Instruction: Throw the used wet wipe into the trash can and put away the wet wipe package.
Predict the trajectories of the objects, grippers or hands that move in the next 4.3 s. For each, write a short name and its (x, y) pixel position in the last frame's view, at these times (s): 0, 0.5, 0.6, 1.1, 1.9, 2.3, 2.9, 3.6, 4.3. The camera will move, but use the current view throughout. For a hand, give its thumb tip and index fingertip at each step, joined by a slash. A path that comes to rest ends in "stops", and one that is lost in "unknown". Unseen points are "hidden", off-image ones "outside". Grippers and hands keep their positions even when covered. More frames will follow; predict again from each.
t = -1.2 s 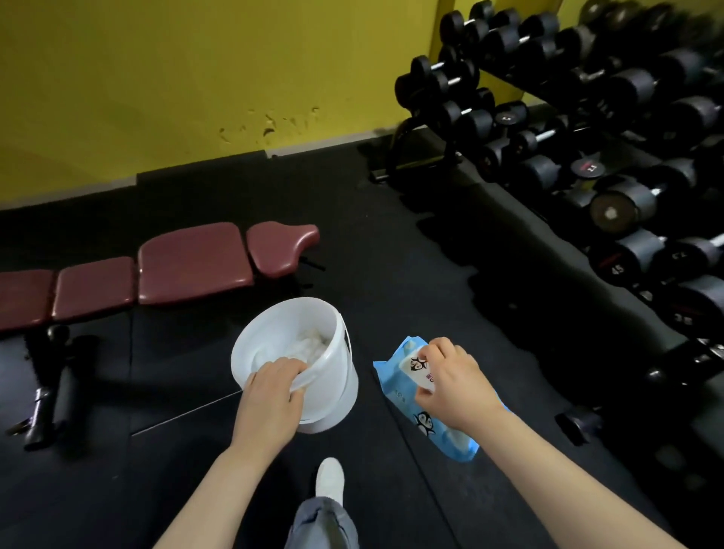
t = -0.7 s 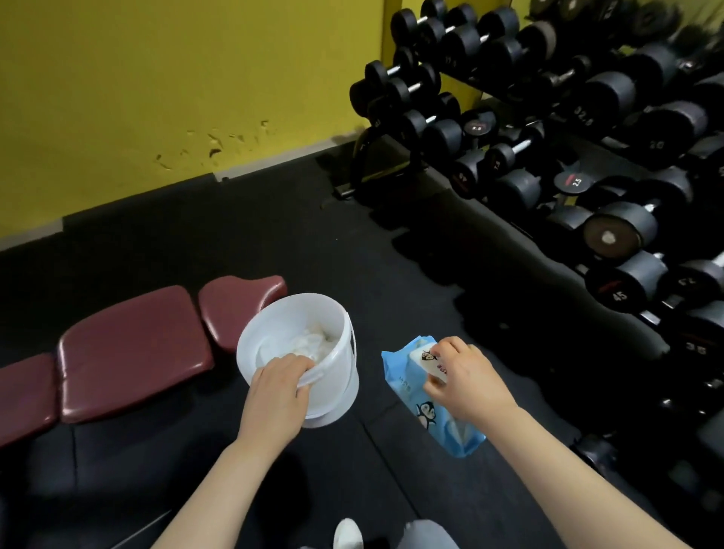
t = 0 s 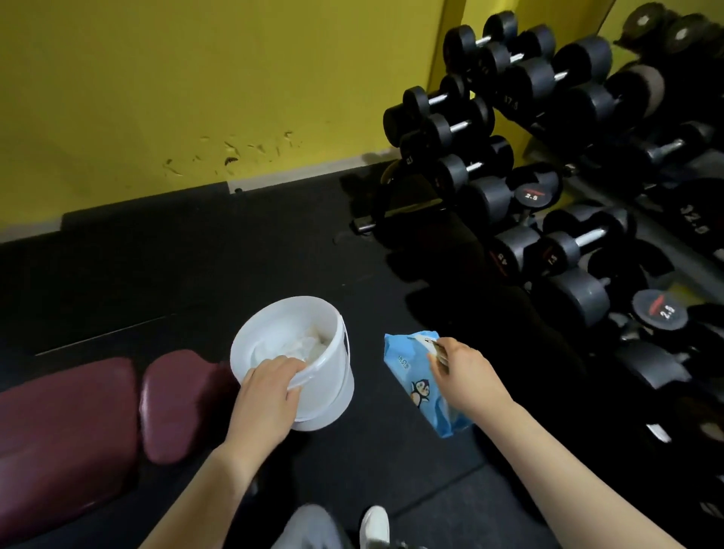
white plastic bucket with used wipes: (293, 358) (304, 220) (303, 195) (301, 128) (248, 81) (242, 69) (240, 99) (247, 156) (253, 163)
blue wet wipe package: (427, 383) (402, 236) (396, 211) (365, 139) (312, 91) (302, 85) (282, 102) (282, 159) (287, 168)
left hand: (291, 381)/(308, 369) (305, 236)/(314, 225) (304, 211)/(313, 201) (308, 142)/(308, 131) (253, 85)/(256, 85) (247, 73)/(249, 74) (244, 100)/(247, 103) (253, 166)/(255, 161) (259, 173)/(260, 169)
right hand: (431, 350)/(437, 343) (395, 217)/(401, 214) (390, 192)/(396, 191) (357, 125)/(362, 130) (302, 85)/(306, 85) (290, 81)/(295, 78) (279, 101)/(284, 99) (289, 162)/(286, 157) (288, 177)/(286, 170)

